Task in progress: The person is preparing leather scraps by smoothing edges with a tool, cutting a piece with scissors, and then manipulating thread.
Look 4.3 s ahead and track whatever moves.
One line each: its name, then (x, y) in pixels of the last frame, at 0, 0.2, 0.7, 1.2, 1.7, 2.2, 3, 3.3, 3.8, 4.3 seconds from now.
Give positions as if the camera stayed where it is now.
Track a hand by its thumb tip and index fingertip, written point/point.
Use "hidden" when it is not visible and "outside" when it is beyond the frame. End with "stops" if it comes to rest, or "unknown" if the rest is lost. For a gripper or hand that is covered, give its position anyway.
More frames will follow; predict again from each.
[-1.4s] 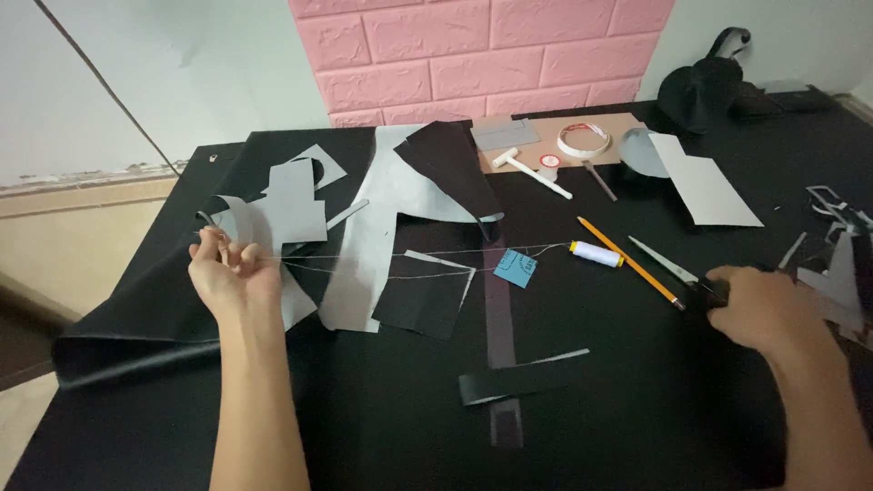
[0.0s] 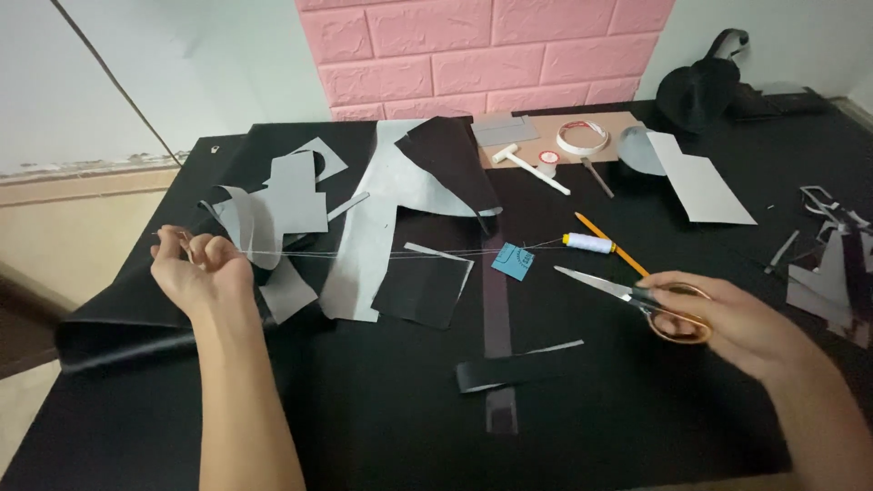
scissors with amber handles: (638, 297) (640, 304) (641, 294) (615, 258) (608, 238) (619, 281) (634, 286) stops
white thread spool with yellow end: (588, 243) (588, 243) (587, 229) (584, 196) stops
orange pencil: (625, 256) (625, 256) (634, 256) (659, 233) stops
length of white thread with needle: (396, 254) (397, 253) (397, 241) (397, 242) (398, 244) (404, 252) (461, 251) (500, 255) (464, 274) (485, 321)
left hand: (165, 234)/(152, 243) (166, 235)/(151, 246) (154, 231)/(147, 247) (154, 236)/(145, 248) (156, 239)/(147, 254) (164, 217)/(148, 238) (412, 204)/(393, 184) (426, 239)/(421, 217) (353, 240)/(352, 220) (490, 244)/(506, 236)
right hand: (658, 298)/(632, 293) (660, 305)/(633, 284) (653, 319)/(640, 283) (620, 246)/(618, 251) (605, 238)/(598, 237) (644, 297)/(642, 278) (556, 206)/(551, 207) (637, 194)/(633, 200) (546, 213)/(558, 232) (525, 244)/(526, 269)

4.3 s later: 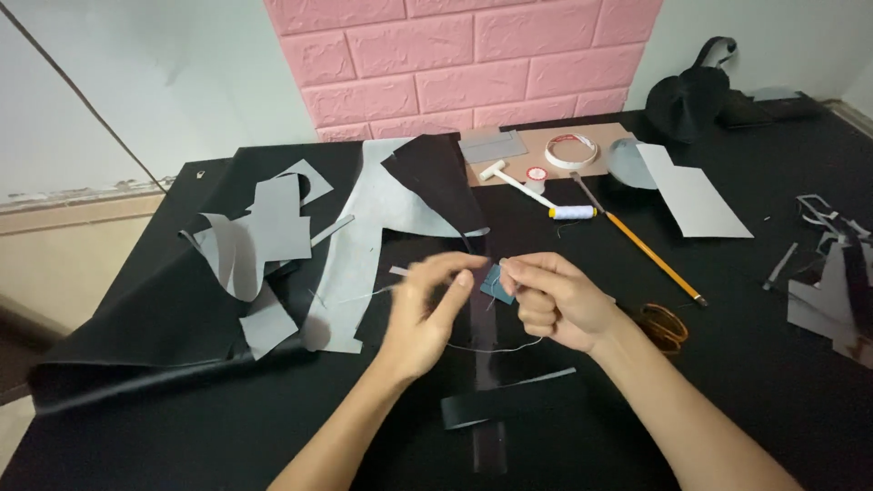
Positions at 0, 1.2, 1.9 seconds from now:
length of white thread with needle: (471, 349) (475, 316) (480, 323)
left hand: (471, 271)/(488, 261) (465, 301)/(472, 296) (456, 272)/(461, 257)
right hand: (510, 267)/(512, 294) (480, 283)/(465, 268) (488, 285)/(477, 292)

